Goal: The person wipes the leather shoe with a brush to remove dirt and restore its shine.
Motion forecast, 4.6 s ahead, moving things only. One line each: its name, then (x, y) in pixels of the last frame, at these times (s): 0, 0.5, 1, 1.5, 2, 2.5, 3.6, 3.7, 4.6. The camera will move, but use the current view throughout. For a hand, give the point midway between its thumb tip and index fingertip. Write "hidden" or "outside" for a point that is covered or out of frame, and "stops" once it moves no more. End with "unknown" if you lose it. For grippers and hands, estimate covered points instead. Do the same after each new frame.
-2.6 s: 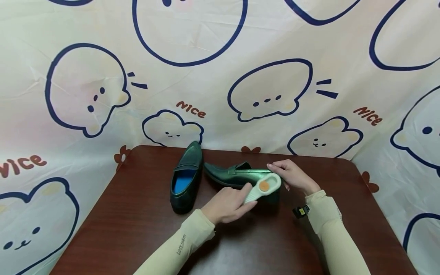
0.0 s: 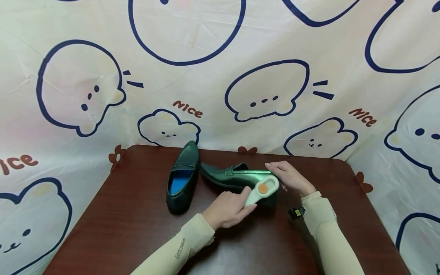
pale green shoe brush: (262, 190) (246, 187) (234, 182) (251, 178) (231, 179) (234, 187) (228, 178) (226, 177) (236, 177)
left hand: (246, 201) (234, 200) (223, 196) (239, 190) (222, 194) (221, 199) (217, 192) (215, 191) (224, 191)

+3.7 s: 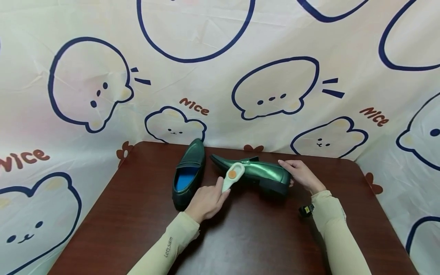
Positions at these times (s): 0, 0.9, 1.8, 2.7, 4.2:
pale green shoe brush: (232, 176) (242, 176) (246, 176) (221, 168) (233, 181)
left hand: (221, 189) (229, 189) (234, 191) (214, 183) (222, 195)

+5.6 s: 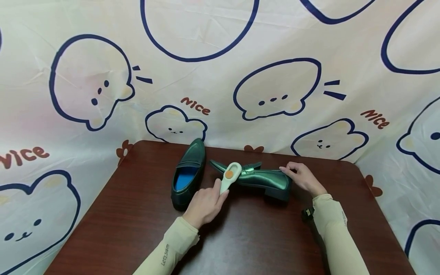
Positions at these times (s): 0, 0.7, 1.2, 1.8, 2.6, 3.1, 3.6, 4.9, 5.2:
pale green shoe brush: (230, 176) (221, 174) (218, 175) (222, 177) (216, 174) (206, 173) (209, 173) (217, 172) (218, 172)
dark green leather loafer: (253, 180) (255, 181) (255, 182) (255, 182) (256, 182) (256, 183) (257, 185) (260, 174) (258, 179)
left hand: (219, 191) (212, 190) (208, 189) (211, 191) (209, 191) (202, 188) (204, 189) (209, 188) (210, 188)
right hand: (281, 172) (284, 173) (284, 174) (284, 173) (284, 173) (283, 174) (284, 175) (289, 166) (288, 162)

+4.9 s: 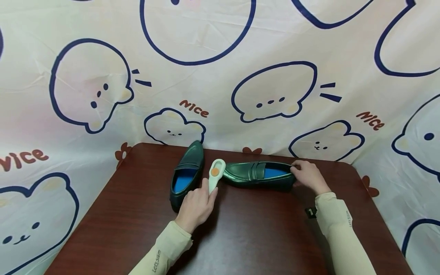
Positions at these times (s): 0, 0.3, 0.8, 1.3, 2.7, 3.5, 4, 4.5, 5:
pale green shoe brush: (215, 173) (216, 173) (223, 177) (230, 182) (226, 179) (245, 180) (242, 179) (238, 180) (221, 174)
left hand: (208, 190) (208, 190) (215, 193) (221, 197) (218, 192) (236, 192) (235, 193) (231, 193) (214, 185)
right hand: (287, 167) (285, 163) (282, 163) (278, 171) stops

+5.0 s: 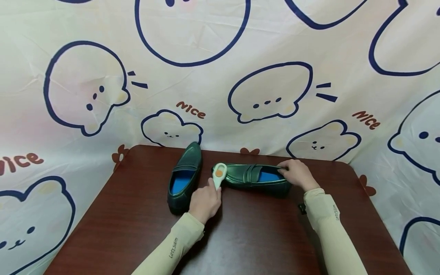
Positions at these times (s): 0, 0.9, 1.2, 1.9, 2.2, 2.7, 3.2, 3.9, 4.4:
pale green shoe brush: (219, 175) (237, 178) (228, 176) (217, 167) (229, 173) (233, 177) (219, 177) (236, 175) (226, 176)
left hand: (212, 186) (231, 190) (222, 189) (211, 179) (223, 185) (228, 187) (212, 188) (227, 184) (220, 189)

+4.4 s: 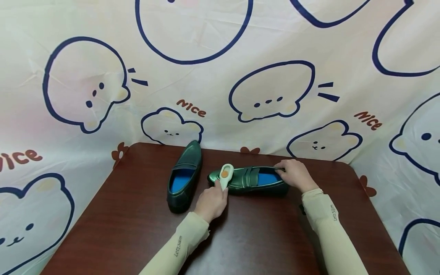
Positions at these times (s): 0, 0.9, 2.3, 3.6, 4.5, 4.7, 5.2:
pale green shoe brush: (225, 176) (236, 171) (227, 164) (219, 164) (226, 166) (215, 167) (237, 165)
dark green leather loafer: (248, 180) (248, 180) (246, 172) stops
left hand: (219, 188) (229, 181) (221, 177) (214, 175) (219, 176) (209, 178) (228, 175)

